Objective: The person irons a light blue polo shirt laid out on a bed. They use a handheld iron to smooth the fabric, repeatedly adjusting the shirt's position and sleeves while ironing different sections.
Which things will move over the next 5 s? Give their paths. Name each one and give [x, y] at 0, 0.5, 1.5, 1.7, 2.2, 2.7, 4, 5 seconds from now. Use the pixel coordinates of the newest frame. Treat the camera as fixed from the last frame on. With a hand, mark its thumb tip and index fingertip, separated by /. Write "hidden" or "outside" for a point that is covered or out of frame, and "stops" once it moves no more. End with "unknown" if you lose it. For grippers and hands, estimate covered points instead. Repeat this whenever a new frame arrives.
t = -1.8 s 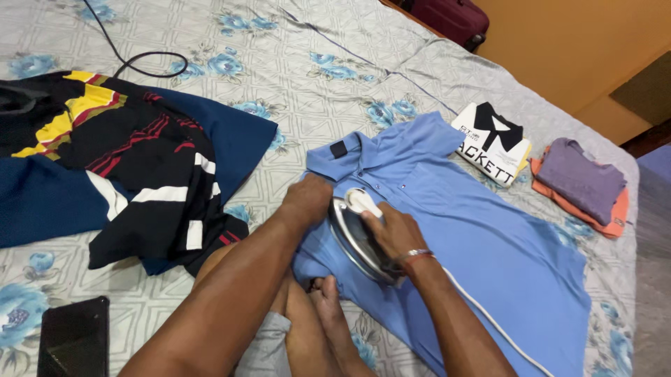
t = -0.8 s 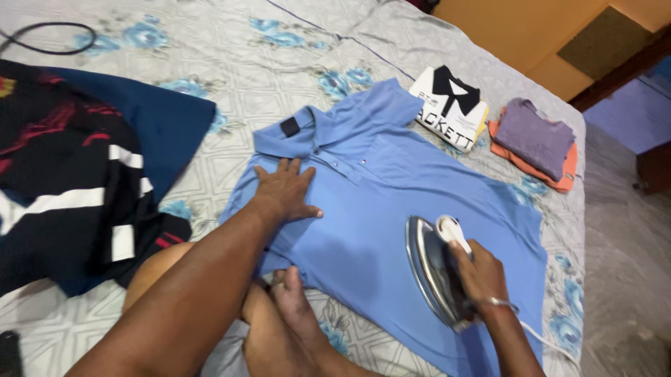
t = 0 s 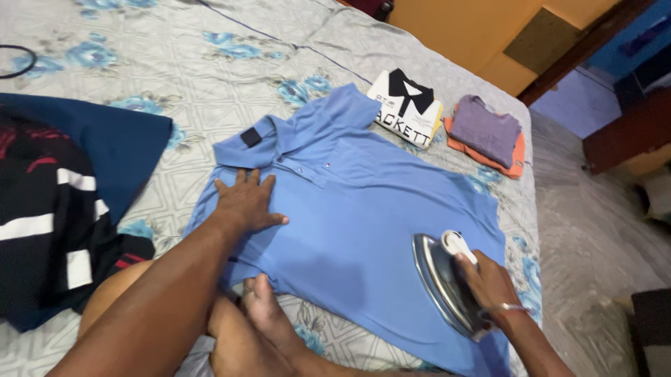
clothes iron with white handle: [453, 283] [456, 264] [509, 275] [513, 274] [511, 287] [509, 288] [506, 291] [467, 293]
left hand: [287, 225]/[272, 175] [288, 236]/[272, 178] [376, 274]/[371, 226] [413, 304]/[407, 258] [383, 268]/[365, 229] [427, 309]/[417, 262] [408, 320]/[411, 276] [403, 329]/[400, 284]
right hand: [459, 253]/[467, 264] [467, 236]/[472, 248] [521, 245]/[525, 260] [522, 247]/[525, 261] [522, 261]/[524, 275] [518, 263]/[521, 275] [517, 264]/[519, 278] [458, 270]/[462, 273]

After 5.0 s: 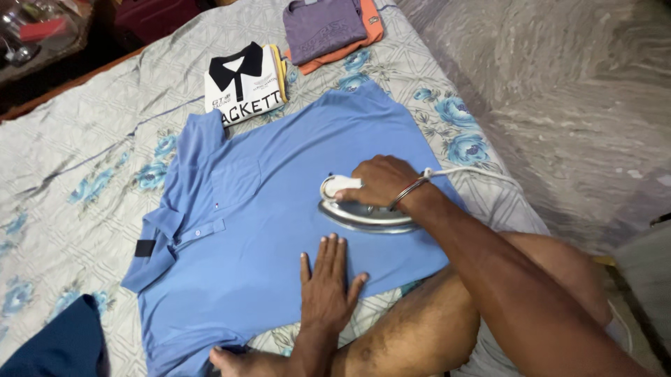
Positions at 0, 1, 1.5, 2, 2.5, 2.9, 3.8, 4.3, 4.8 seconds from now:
clothes iron with white handle: [369, 205] [404, 162] [404, 161] [403, 165] [404, 162] [407, 163] [352, 208] [403, 159] [408, 166]
left hand: [356, 271]/[328, 239] [355, 272]/[354, 261] [377, 265]/[355, 240] [416, 277]/[395, 231] [346, 242]/[329, 209] [318, 200]/[301, 178] [308, 246]/[276, 221] [307, 244]/[276, 231] [308, 216]/[273, 199]
right hand: [339, 199]/[360, 190] [389, 145]/[409, 141] [390, 146]/[409, 143] [390, 147]/[409, 144] [393, 146]/[409, 142] [396, 146]/[412, 142] [325, 201]/[344, 194] [382, 137]/[404, 140] [383, 134]/[406, 145]

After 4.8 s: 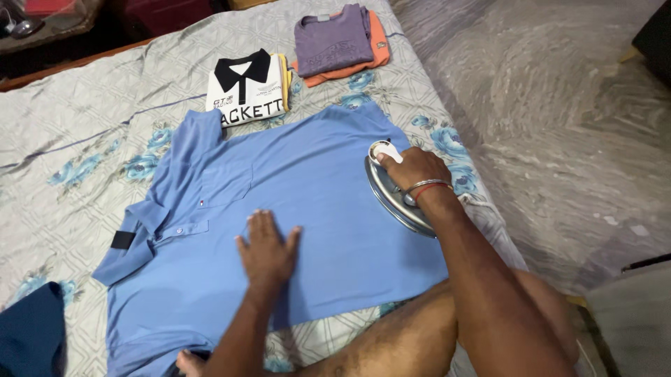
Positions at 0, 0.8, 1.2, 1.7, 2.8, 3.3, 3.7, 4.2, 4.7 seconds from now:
clothes iron with white handle: [399, 190] [373, 263] [348, 268] [373, 271] [407, 196] [397, 211] [334, 250] [231, 249] [171, 239]
left hand: [298, 231]/[265, 211] [261, 274]/[242, 256] [276, 269]/[260, 247] [254, 263]/[233, 245] [321, 292]/[298, 254] [199, 280]/[176, 258] [201, 276]/[176, 250] [199, 260]/[174, 242] [182, 263]/[179, 255]
right hand: [377, 158]/[399, 170] [356, 265]/[365, 250] [333, 268]/[351, 260] [355, 275]/[374, 259] [394, 164]/[416, 173] [383, 175]/[406, 190] [327, 229]/[352, 230] [233, 224]/[263, 226] [165, 214]/[195, 210]

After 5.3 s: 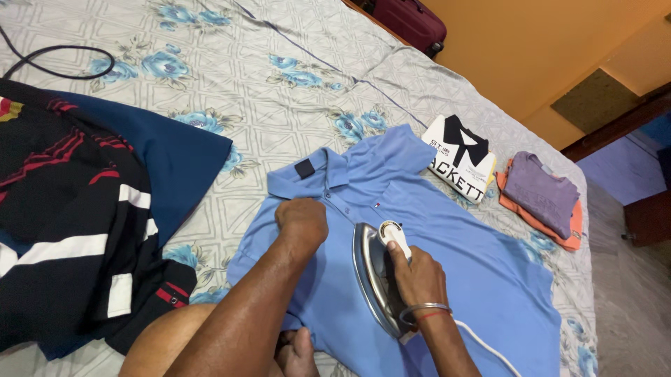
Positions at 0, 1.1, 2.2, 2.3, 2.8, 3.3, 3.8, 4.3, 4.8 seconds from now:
clothes iron with white handle: [389, 279] [337, 245] [464, 363] outside outside stops
light blue polo shirt: [404, 267] [405, 259] [406, 289] [407, 292] [417, 303] [425, 309] [425, 303] [426, 295] [418, 289]
left hand: [311, 227]/[312, 221] [269, 185]/[269, 182] [261, 233]/[251, 220] [259, 251]/[240, 240] [260, 292]/[237, 281] [293, 278]/[268, 275] [320, 240]/[315, 252] [331, 275]/[323, 258] [332, 304]/[335, 251]
right hand: [391, 240]/[401, 260] [336, 212]/[349, 234] [486, 350]/[485, 356] [516, 364]/[514, 372] outside [325, 369]/[338, 346] [346, 294]/[352, 279] [370, 293]/[380, 275] [351, 294]/[363, 265]

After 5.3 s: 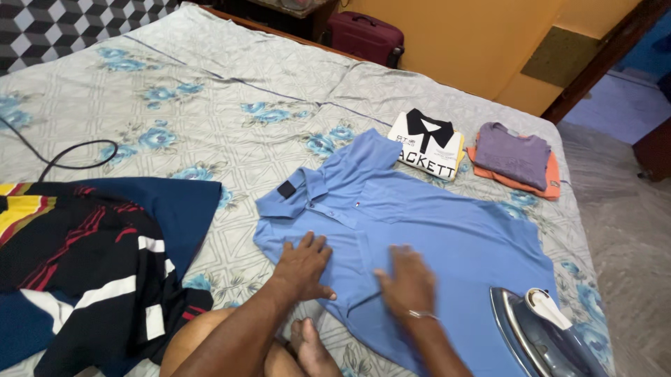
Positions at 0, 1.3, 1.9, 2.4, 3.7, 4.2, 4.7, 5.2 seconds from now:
clothes iron with white handle: [544, 335] [350, 283] [330, 266] [326, 273] [330, 271] [344, 271] [355, 272] [367, 267]
light blue polo shirt: [402, 262] [387, 253] [383, 252] [369, 250] [397, 262] stops
left hand: [330, 300]/[327, 250] [271, 194]/[271, 182] [260, 195]/[260, 183] [268, 194]/[265, 182] [285, 242]/[288, 241] [305, 260]/[299, 242] [322, 299]/[303, 236] [326, 304]/[308, 234]
right hand: [381, 274]/[399, 246] [340, 262]/[360, 268] [315, 242]/[336, 251] [316, 252]/[336, 259] [318, 243]/[338, 249] [338, 237]/[357, 248] [347, 237]/[364, 247] [360, 229]/[378, 242]

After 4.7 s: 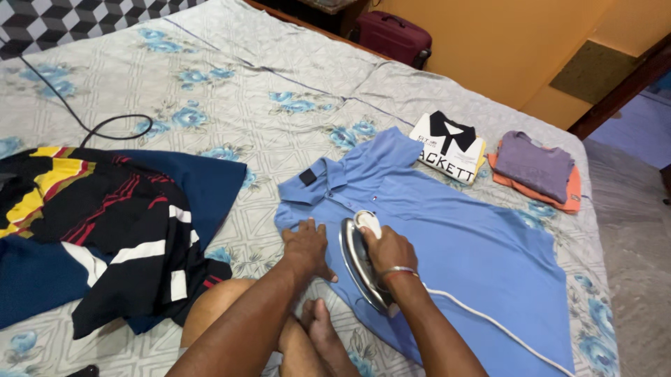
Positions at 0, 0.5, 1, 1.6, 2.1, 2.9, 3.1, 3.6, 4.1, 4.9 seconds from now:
clothes iron with white handle: [369, 262] [381, 258] [390, 266] [390, 261] [395, 286] [408, 284] [445, 306] [539, 329] stops
left hand: [334, 285]/[321, 223] [337, 290]/[325, 222] [337, 291]/[324, 222] [335, 290]/[323, 223] [334, 275]/[322, 234] [336, 272]/[337, 242] [335, 270]/[336, 242] [334, 248]/[330, 234] [335, 214]/[322, 244] [339, 221]/[338, 217]
right hand: [364, 228]/[379, 240] [378, 222]/[392, 237] [392, 231]/[406, 247] [394, 224]/[407, 240] [397, 250]/[411, 267] [406, 254]/[422, 265] [448, 277]/[464, 288] [502, 285]/[519, 282] [355, 270]/[361, 258] [395, 266]/[392, 246]

